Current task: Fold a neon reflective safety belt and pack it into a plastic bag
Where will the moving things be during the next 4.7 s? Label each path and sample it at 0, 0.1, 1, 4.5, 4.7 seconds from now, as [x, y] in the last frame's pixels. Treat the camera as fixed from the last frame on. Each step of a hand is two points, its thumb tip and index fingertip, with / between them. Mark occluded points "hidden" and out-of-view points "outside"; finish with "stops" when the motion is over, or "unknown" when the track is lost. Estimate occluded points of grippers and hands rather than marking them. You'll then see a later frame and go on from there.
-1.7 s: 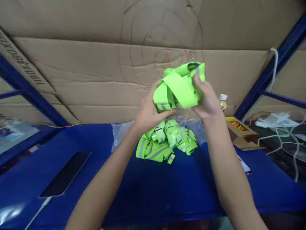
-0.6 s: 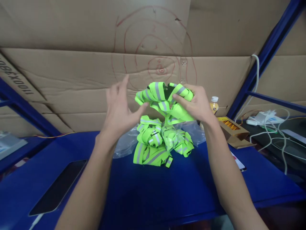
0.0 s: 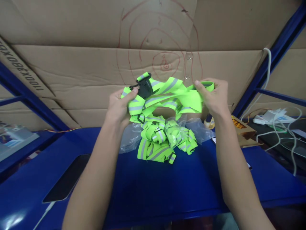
neon reflective safety belt: [165, 97] [164, 97] [168, 108] hidden hidden
right hand: [191, 81]/[192, 89] [191, 81]/[192, 89] [175, 92]/[174, 86] [259, 79]/[266, 81] [221, 85]/[222, 85]

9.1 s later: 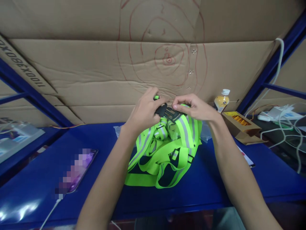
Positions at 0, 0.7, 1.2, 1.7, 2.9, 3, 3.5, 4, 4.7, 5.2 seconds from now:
neon reflective safety belt: [165, 148] [167, 147] [165, 136] [167, 137] [167, 126] [167, 124] [168, 124] [168, 125] [169, 108] [172, 108]
left hand: [157, 110]/[169, 103] [167, 115]/[174, 97] [166, 103]/[163, 97] [157, 83]/[161, 105] [163, 89]/[162, 101] [164, 93]/[161, 95] [170, 105]/[166, 96] [167, 105]/[165, 97] [164, 93]/[162, 94] [174, 109]/[172, 95]
right hand: [170, 109]/[177, 112] [170, 93]/[173, 97] [173, 108]/[172, 97] [180, 99]/[170, 98] [178, 100]/[167, 99] [174, 103]/[165, 97] [171, 99]/[172, 88] [175, 102]/[174, 98] [182, 99]/[166, 89] [185, 80]/[184, 83]

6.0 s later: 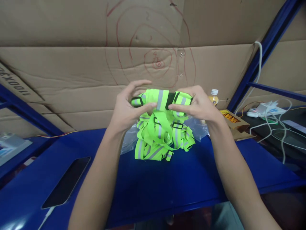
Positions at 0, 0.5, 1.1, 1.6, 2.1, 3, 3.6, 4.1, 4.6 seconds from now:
neon reflective safety belt: [162, 105] [152, 107] [157, 110] [165, 106] [162, 108] [162, 107] [154, 110] [160, 109] [165, 97]
left hand: [160, 106]/[153, 88] [152, 91]/[152, 94] [162, 115]/[158, 105] [154, 95]/[153, 91] [166, 108]/[163, 104] [156, 95]/[167, 101] [155, 100]/[157, 99] [161, 115]/[161, 97] [129, 83]/[143, 75]
right hand: [165, 110]/[181, 109] [169, 104]/[155, 95] [165, 120]/[168, 113] [166, 112]/[176, 109] [158, 117]/[165, 110] [159, 111]/[163, 104] [160, 119]/[149, 101] [167, 122]/[160, 103] [169, 105]/[168, 88]

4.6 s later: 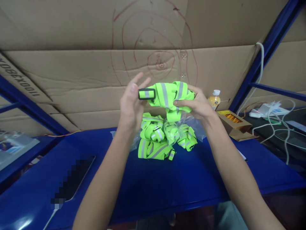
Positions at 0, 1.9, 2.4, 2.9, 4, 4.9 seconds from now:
neon reflective safety belt: [168, 97] [169, 106] [192, 95] [188, 95] [191, 110] [190, 95]
clear plastic bag: [135, 141] [135, 141] [126, 126] [121, 117] [164, 113] [166, 110]
right hand: [172, 105]/[171, 88] [165, 117]/[164, 103] [186, 101]/[188, 87] [181, 103]/[184, 88] [199, 120]/[185, 107] [184, 104]/[186, 86]

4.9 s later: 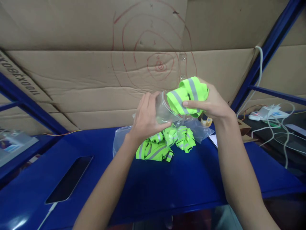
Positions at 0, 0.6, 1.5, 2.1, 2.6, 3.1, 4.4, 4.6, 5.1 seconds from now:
neon reflective safety belt: [187, 97] [178, 107] [174, 111] [173, 111] [172, 114] [171, 110] [168, 112] [167, 112] [167, 117]
clear plastic bag: [162, 112] [160, 117] [160, 117] [159, 115] [161, 117] [158, 115] [158, 119] [158, 119] [157, 121]
left hand: [170, 121]/[163, 94] [182, 123]/[167, 99] [187, 128]/[167, 104] [184, 128]/[164, 104] [185, 131]/[168, 102] [175, 123]/[166, 103] [175, 124]/[163, 98] [176, 124]/[165, 97] [178, 126]/[166, 97]
right hand: [182, 106]/[184, 88] [168, 116]/[176, 102] [169, 100]/[168, 103] [170, 110]/[170, 106] [168, 113]/[161, 110] [167, 105]/[168, 104] [165, 109]/[162, 110] [165, 111]/[155, 100] [162, 117]/[162, 117]

